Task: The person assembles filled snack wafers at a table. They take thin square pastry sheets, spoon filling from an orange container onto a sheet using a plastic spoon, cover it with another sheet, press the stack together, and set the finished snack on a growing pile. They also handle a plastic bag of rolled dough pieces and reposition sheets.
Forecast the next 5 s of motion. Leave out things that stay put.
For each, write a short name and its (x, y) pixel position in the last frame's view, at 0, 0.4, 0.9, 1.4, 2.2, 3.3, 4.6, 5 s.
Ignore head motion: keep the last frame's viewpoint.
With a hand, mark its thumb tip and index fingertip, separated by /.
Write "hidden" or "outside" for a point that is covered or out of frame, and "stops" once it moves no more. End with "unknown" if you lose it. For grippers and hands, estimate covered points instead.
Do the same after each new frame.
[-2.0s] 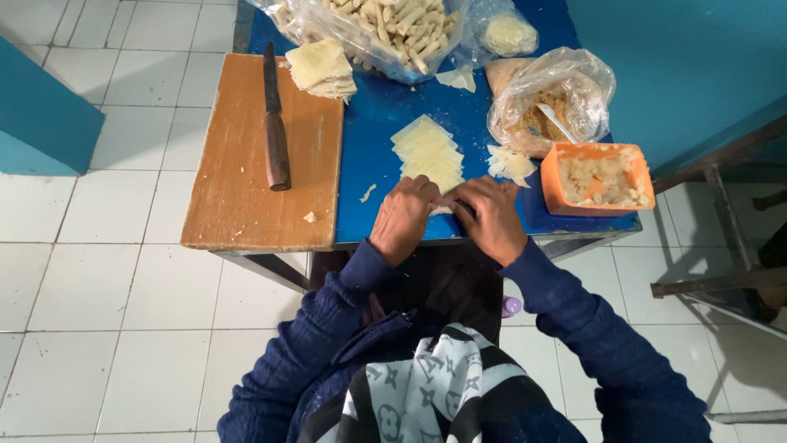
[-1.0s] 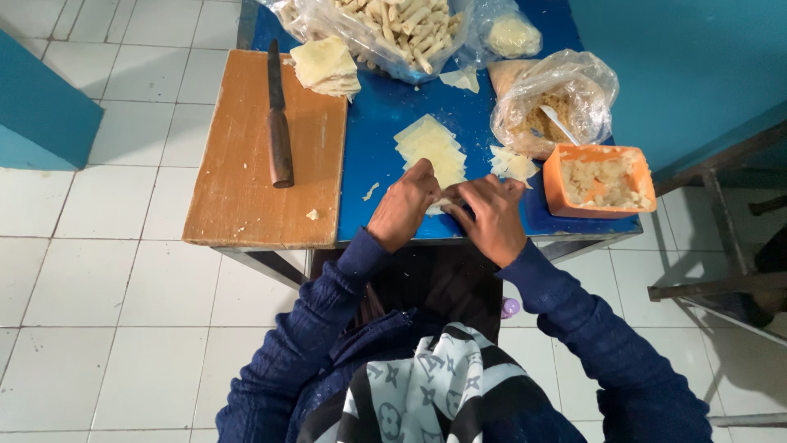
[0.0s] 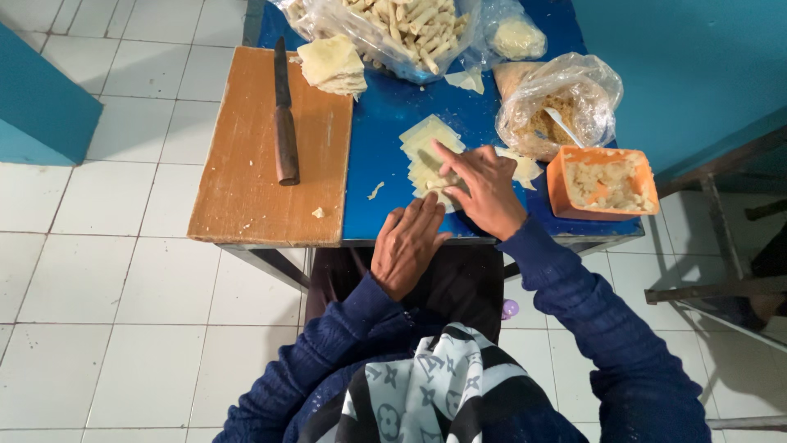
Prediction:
white plastic spoon: (562, 124) (562, 124) (562, 124) (562, 124) hidden (562, 124) (488, 181) (556, 128)
thin square pastry sheet: (443, 185) (444, 82) hidden hidden hidden hidden hidden hidden
left hand: (446, 238)/(439, 204) (454, 240)/(449, 202) (449, 240)/(446, 202) (451, 240)/(447, 202) (450, 242)/(451, 205) (423, 207)/(409, 200) (428, 198)/(424, 192) (443, 212)/(433, 191)
right hand: (447, 191)/(436, 143) (448, 79)/(460, 30) (610, 43)/(602, 37) (581, 87)/(576, 78) (555, 123)/(568, 115) (579, 135)/(575, 131) (512, 194)/(502, 186) (538, 163)/(526, 155)

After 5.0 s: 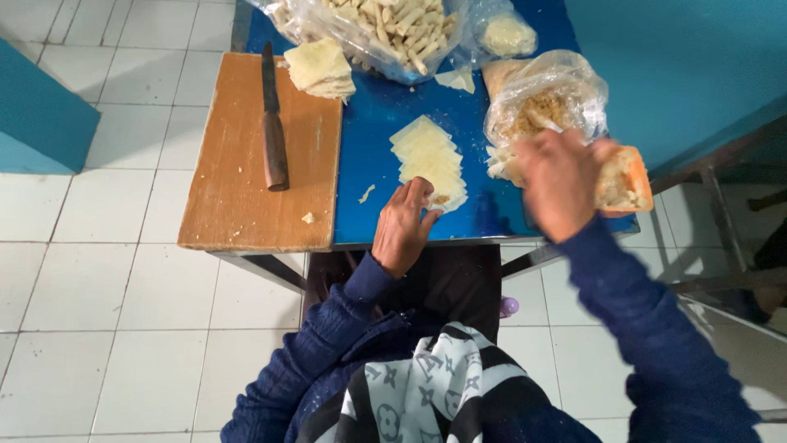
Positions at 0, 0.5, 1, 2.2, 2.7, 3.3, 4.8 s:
left hand: (439, 212)/(428, 192) (436, 216)/(434, 191) (438, 218)/(436, 193) (431, 198)/(431, 191) (430, 191)/(429, 188) (430, 197)/(430, 184) (444, 231)/(448, 195)
right hand: (533, 161)/(521, 153) (464, 201)/(467, 197) (451, 203)/(451, 190) (444, 201)/(441, 192) (442, 193)/(445, 187) (444, 191)/(440, 179) (482, 6)/outside

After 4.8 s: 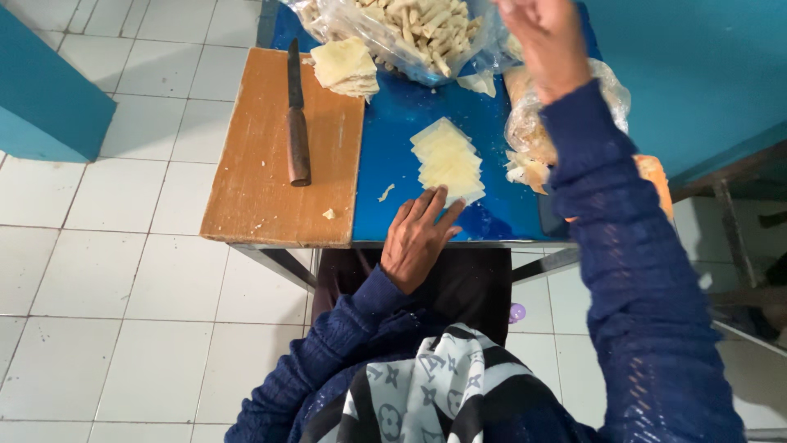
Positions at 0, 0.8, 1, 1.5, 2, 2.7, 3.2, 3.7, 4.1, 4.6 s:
white plastic spoon: hidden (572, 127) (565, 134) (544, 137) (469, 184) (540, 155) (581, 129) stops
left hand: (456, 233)/(462, 198) (434, 202)/(417, 191) (433, 199)/(418, 188) (435, 198)/(424, 187) (428, 196)/(425, 177) (439, 195)/(438, 167) (450, 204)/(443, 175) (453, 210)/(449, 180) (454, 211)/(450, 185) (438, 182)/(445, 177)
right hand: (506, 11)/(502, 1) (590, 125)/(582, 133) (572, 132)/(570, 133) (565, 150)/(557, 144) (484, 185)/(487, 183) (558, 167)/(552, 166) (486, 197)/(486, 189) (475, 196)/(472, 187) (468, 193)/(468, 189) (460, 180)/(459, 174)

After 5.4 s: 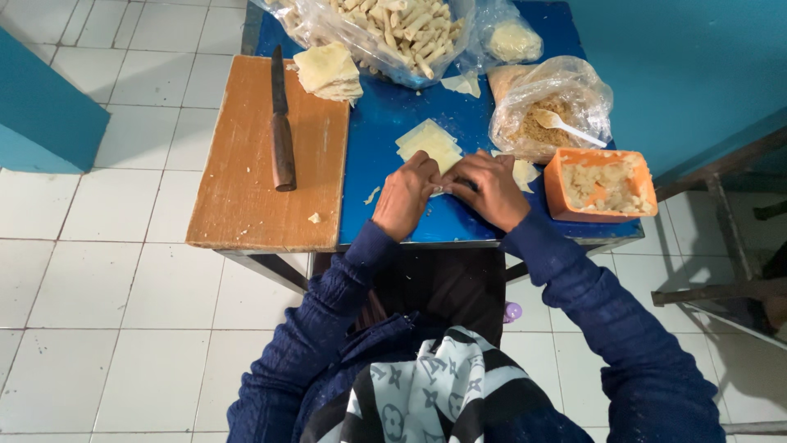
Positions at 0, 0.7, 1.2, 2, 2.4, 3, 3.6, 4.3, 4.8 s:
thin square pastry sheet: (439, 188) (439, 187) (438, 183) (438, 145) hidden hidden hidden hidden hidden
small clear bag of pastry sheets: (510, 39) (510, 39) (510, 39) (510, 39) (510, 39) (501, 35) (409, 107) (414, 100) (452, 108)
stack of pale yellow pastry sheets: hidden hidden hidden hidden hidden hidden (438, 105) (406, 114) (412, 130)
left hand: (436, 188)/(433, 181) (433, 187)/(433, 176) (432, 195)/(426, 167) (439, 211)/(444, 183) (444, 209)/(445, 188) (445, 207)/(448, 190) (411, 142)/(439, 127) (387, 117)/(414, 97) (389, 123)/(410, 103)
right hand: (445, 189)/(448, 184) (442, 184)/(445, 174) (453, 185)/(440, 169) (438, 136)/(430, 98) outside (488, 52)/(515, 16) (440, 121)/(441, 83) (483, 50)/(488, 49) (527, 9)/(520, 18)

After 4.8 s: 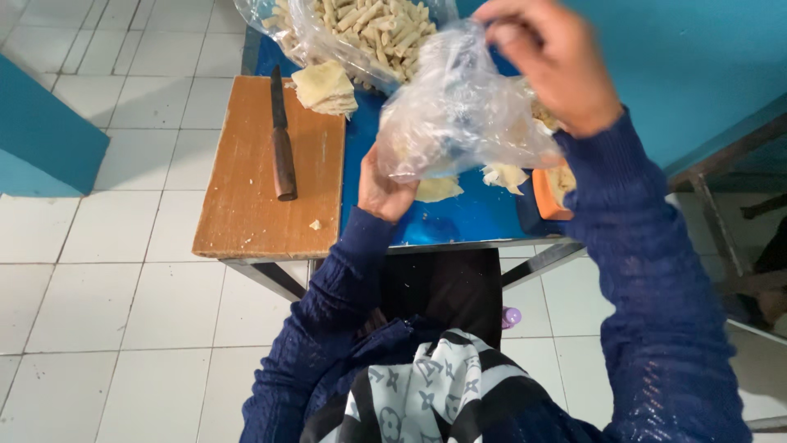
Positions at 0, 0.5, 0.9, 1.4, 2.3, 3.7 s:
small clear bag of pastry sheets: (443, 117) (425, 112) (433, 128) (435, 140) (440, 158) (564, 167)
stack of pale yellow pastry sheets: (406, 141) (387, 114) (393, 125) (402, 146) (408, 161) (560, 158)
left hand: (384, 135)/(404, 115) (379, 131)/(370, 101) (347, 127)/(354, 85) (370, 141)/(370, 93) (366, 130)/(377, 112) (557, 229)/(572, 158)
right hand: (507, 25)/(502, 33) (476, 156)/(475, 128) (472, 157)/(463, 150) (429, 160)/(414, 113) (413, 168)/(417, 112) (600, 149)/(576, 94)

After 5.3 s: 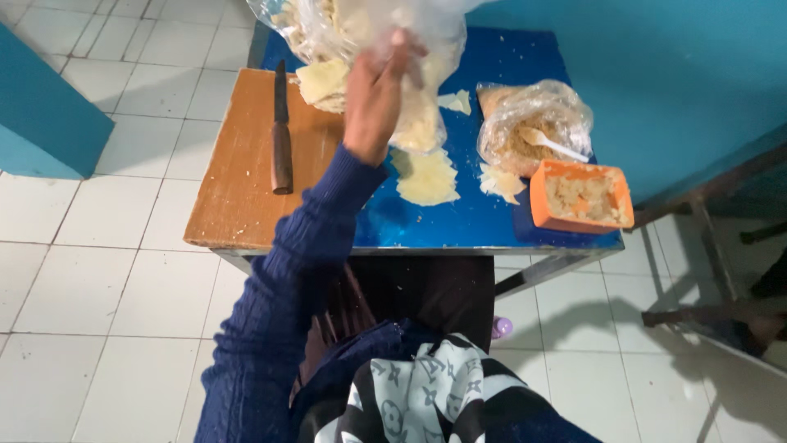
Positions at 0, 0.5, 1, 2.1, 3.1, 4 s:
white plastic spoon: (552, 145) (552, 145) (549, 143) (503, 161) (529, 158) (558, 142)
small clear bag of pastry sheets: (412, 80) (457, 62) (497, 46) stops

